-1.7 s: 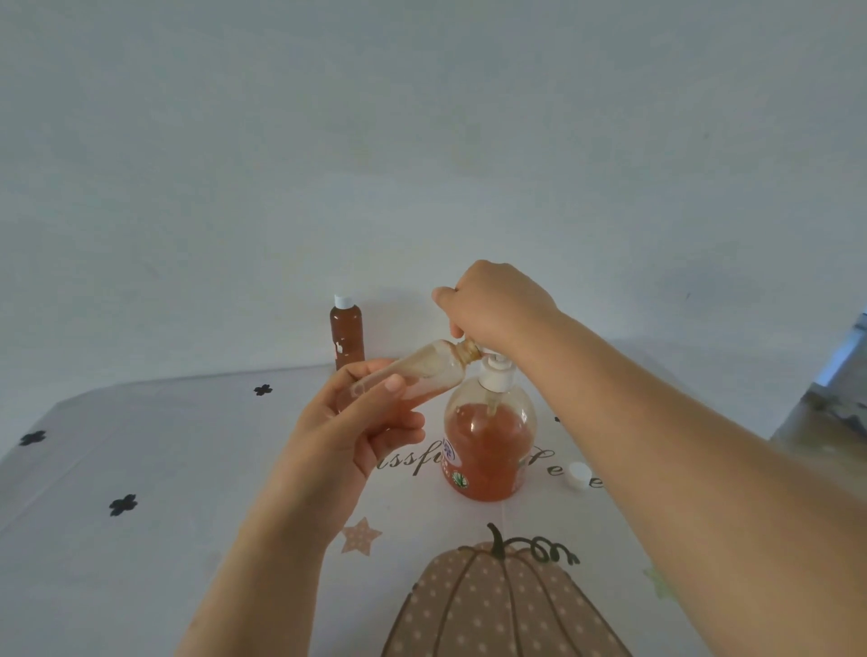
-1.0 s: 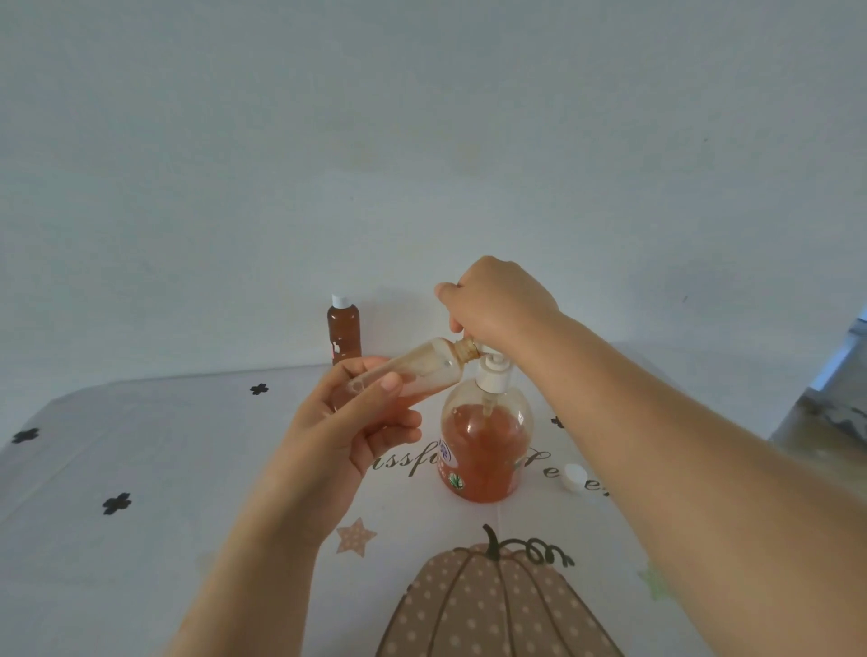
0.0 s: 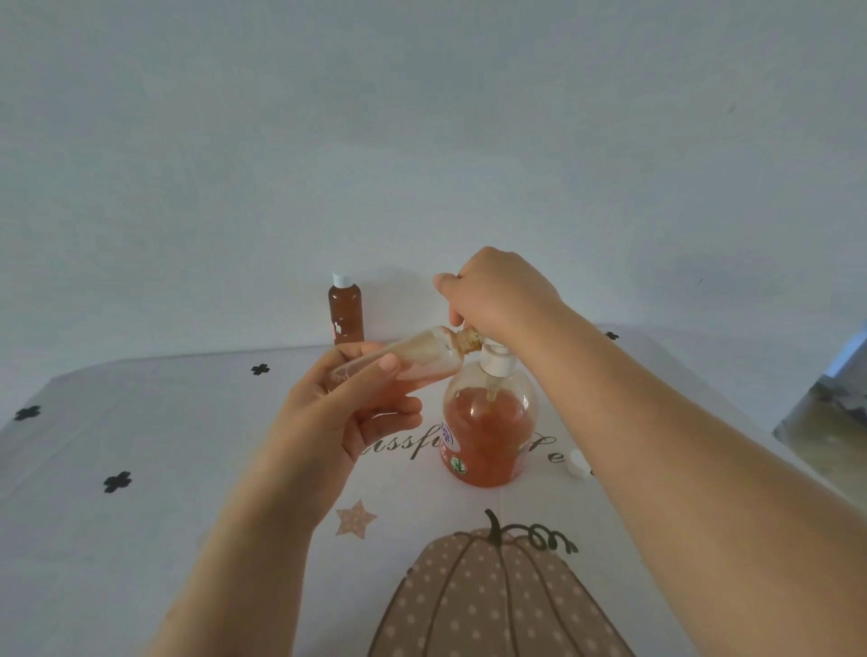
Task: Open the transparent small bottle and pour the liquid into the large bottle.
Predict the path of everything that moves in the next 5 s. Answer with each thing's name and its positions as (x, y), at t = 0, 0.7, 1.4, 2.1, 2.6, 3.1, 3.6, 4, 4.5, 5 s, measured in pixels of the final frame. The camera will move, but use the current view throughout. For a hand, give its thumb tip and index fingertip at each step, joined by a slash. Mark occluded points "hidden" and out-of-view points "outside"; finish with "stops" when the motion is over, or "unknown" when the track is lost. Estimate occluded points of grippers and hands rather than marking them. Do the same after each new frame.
left hand: (407, 366)/(398, 361) (392, 363)/(396, 347) (389, 374)/(393, 361) (387, 362)/(398, 346) (387, 370)/(394, 361) (391, 365)/(397, 342) (389, 366)/(395, 348) (391, 372)/(395, 359) (394, 367)/(399, 344) (392, 366)/(394, 345)
right hand: (452, 278)/(457, 309) (456, 266)/(463, 294) (446, 286)/(456, 313) (460, 268)/(465, 297) (445, 280)/(456, 315) (454, 257)/(464, 289) (456, 273)/(460, 301) (459, 285)/(460, 309) (458, 264)/(461, 291) (462, 271)/(464, 303)

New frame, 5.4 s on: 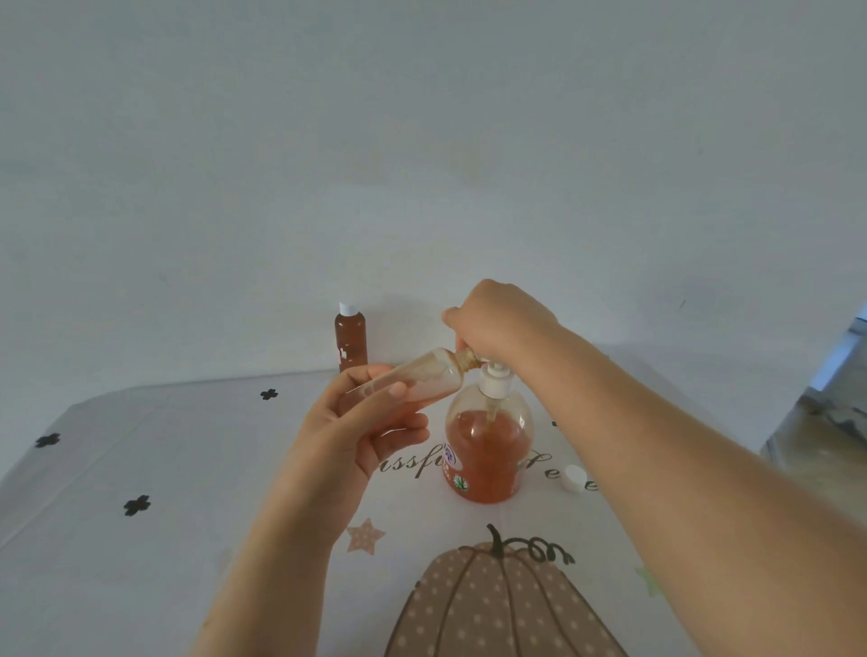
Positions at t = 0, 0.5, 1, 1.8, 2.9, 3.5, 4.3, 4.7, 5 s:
left hand: (402, 393)/(402, 379) (404, 399)/(402, 385) (417, 390)/(402, 379) (403, 397)/(404, 381) (417, 413)/(409, 384) (415, 404)/(408, 375) (413, 401)/(405, 375) (406, 394)/(404, 374) (406, 397)/(404, 382)

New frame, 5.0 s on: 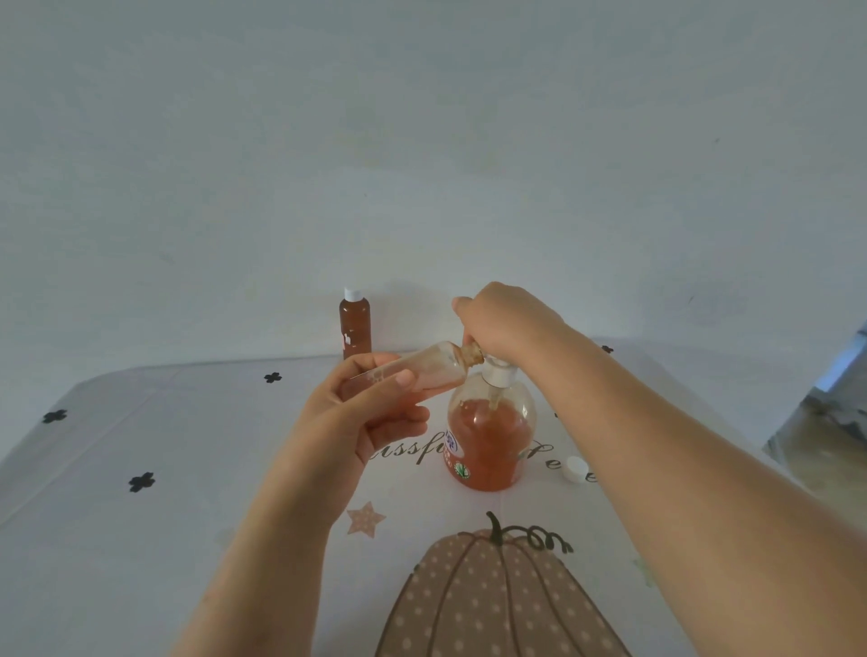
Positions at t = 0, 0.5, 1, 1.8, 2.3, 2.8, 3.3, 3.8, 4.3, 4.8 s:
left hand: (410, 383)/(407, 368) (412, 379)/(409, 365) (411, 381)/(411, 365) (411, 381)/(408, 361) (412, 385)/(410, 368) (412, 390)/(407, 371) (427, 378)/(407, 363) (412, 388)/(407, 372) (410, 383)/(406, 365) (411, 380)/(409, 360)
right hand: (477, 317)/(467, 343) (471, 290)/(473, 328) (467, 293)/(471, 331) (469, 292)/(478, 324) (470, 301)/(466, 335) (466, 306)/(465, 339) (479, 298)/(484, 325) (462, 314)/(461, 336) (469, 296)/(466, 322) (457, 298)/(461, 330)

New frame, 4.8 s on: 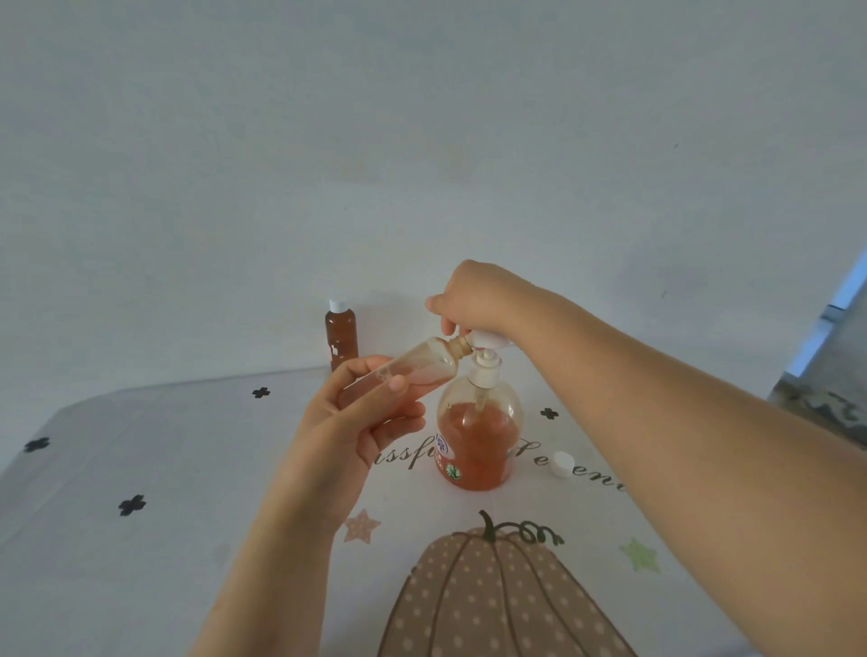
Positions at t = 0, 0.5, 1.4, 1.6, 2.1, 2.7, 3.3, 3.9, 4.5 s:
left hand: (399, 385)/(396, 366) (402, 390)/(394, 374) (402, 396)/(394, 367) stops
right hand: (440, 304)/(445, 335) (456, 321)/(448, 339) (454, 306)/(452, 325) (453, 306)/(450, 329) (450, 315)/(448, 336) (454, 307)/(450, 327) (447, 321)/(447, 338) (453, 306)/(451, 326) (446, 319)/(446, 336)

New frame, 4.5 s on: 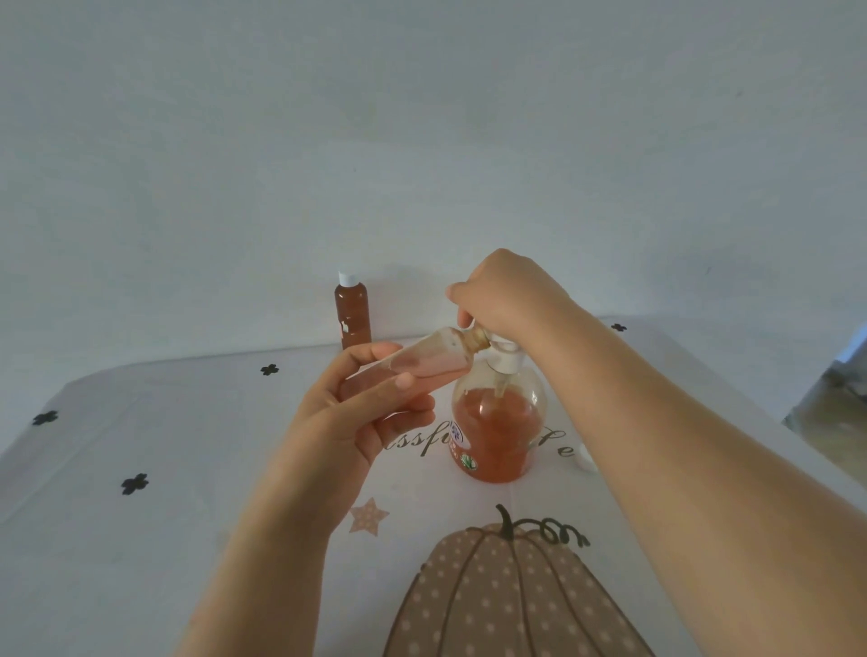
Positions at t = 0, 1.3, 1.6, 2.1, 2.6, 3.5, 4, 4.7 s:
right hand: (464, 294)/(463, 313) (469, 298)/(463, 313) (472, 291)/(467, 304) (472, 291)/(466, 306) (464, 295)/(459, 314) (462, 269)/(479, 293) (457, 286)/(468, 311) (463, 277)/(469, 307)

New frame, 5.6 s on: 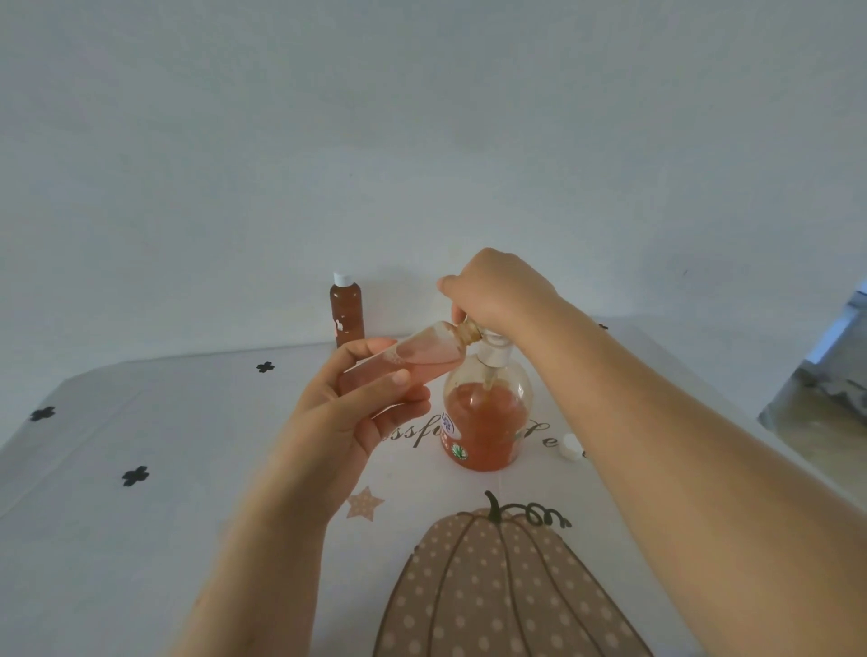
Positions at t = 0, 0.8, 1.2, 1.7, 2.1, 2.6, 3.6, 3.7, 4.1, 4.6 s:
right hand: (458, 288)/(456, 310) (460, 294)/(454, 308) (456, 296)/(455, 309) (461, 285)/(457, 299) (459, 283)/(456, 304) (455, 293)/(454, 313) (454, 286)/(453, 307) (451, 290)/(452, 311) (452, 292)/(451, 313) (465, 272)/(469, 294)

